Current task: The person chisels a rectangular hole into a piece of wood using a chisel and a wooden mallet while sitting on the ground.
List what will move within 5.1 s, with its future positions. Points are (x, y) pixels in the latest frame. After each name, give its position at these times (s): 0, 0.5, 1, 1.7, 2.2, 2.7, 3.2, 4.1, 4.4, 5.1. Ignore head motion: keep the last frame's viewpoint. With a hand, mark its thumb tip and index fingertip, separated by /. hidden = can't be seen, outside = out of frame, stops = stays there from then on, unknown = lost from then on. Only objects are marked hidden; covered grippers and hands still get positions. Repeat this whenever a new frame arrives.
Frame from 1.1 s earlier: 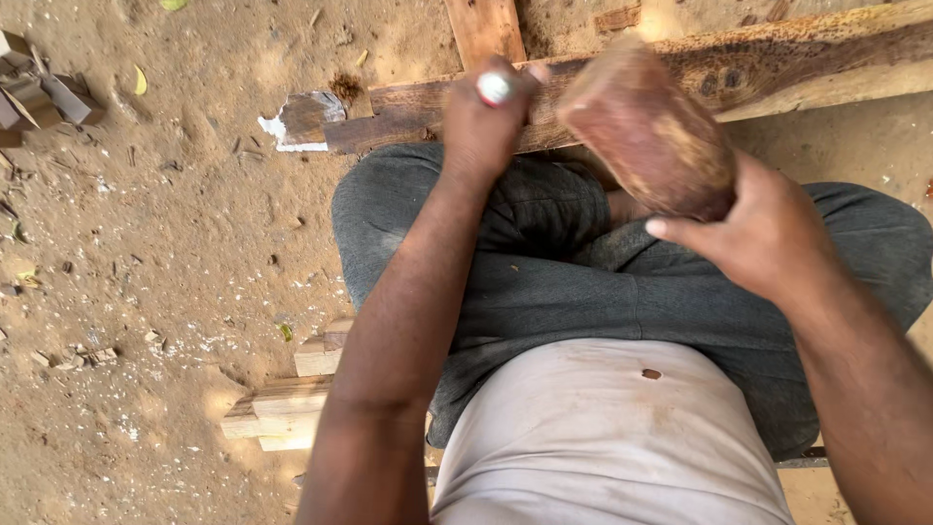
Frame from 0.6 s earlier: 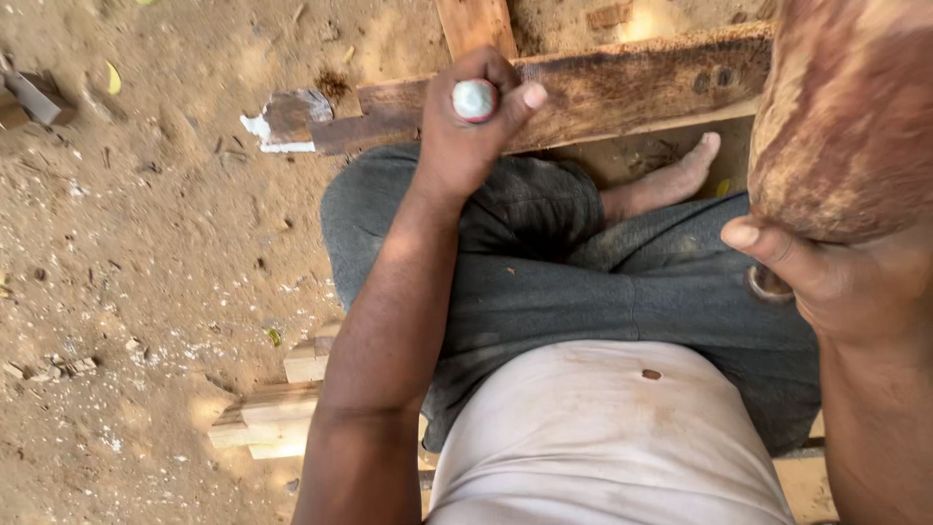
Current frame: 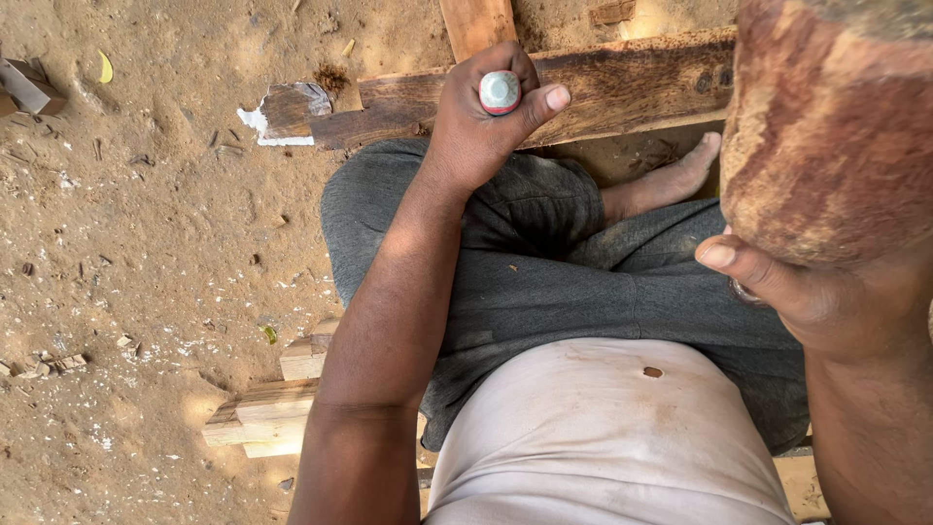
wooden mallet: (831, 128) (781, 122) (633, 106) (746, 110) (638, 117) (640, 124) (616, 109) (666, 101) (793, 64) (660, 82)
chisel with red and grey handle: (499, 93) (530, 98) (540, 99) (555, 101) (525, 100) (512, 90) (512, 69) (512, 25) (552, 48) (552, 67)
left hand: (567, 95)/(521, 104) (591, 100)/(544, 107) (592, 112)/(577, 77) (607, 114)/(580, 91) (574, 107)/(561, 68) (558, 94)/(534, 95) (583, 108)/(574, 72) (568, 47)/(549, 8) (597, 64)/(573, 43) (591, 124)/(597, 68)
right hand: (717, 247)/(763, 186) (670, 238)/(753, 117) (643, 208)/(719, 104) (664, 233)/(747, 112) (620, 213)/(693, 92) (636, 231)/(691, 123) (648, 200)/(707, 76) (648, 214)/(696, 115) (699, 200)/(755, 89) (673, 191)/(745, 80)

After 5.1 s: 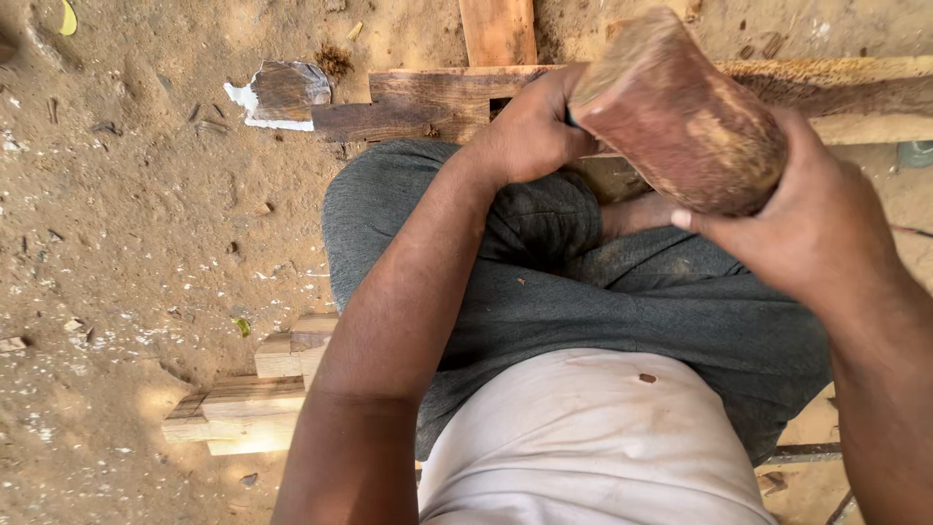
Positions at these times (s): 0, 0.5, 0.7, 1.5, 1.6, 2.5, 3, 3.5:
wooden mallet: (679, 117) (801, 153) (669, 132) (690, 113) (724, 138) (701, 128) (798, 265) (769, 246)
chisel with red and grey handle: (577, 90) (575, 103) (563, 90) (594, 75) (600, 56) (597, 64) (571, 71) (541, 79)
left hand: (605, 149)/(616, 96) (589, 134)/(586, 109) (609, 122)/(616, 71) (622, 99)/(630, 57) (608, 101)/(613, 67) (630, 95)/(633, 35) (528, 38)/(526, 40) (561, 103)/(563, 93)
right hand: (683, 221)/(757, 125) (718, 262)/(780, 170) (675, 213)/(744, 132) (681, 225)/(757, 135) (687, 246)/(753, 159) (659, 228)/(728, 140) (757, 325)/(799, 287) (738, 305)/(786, 282)

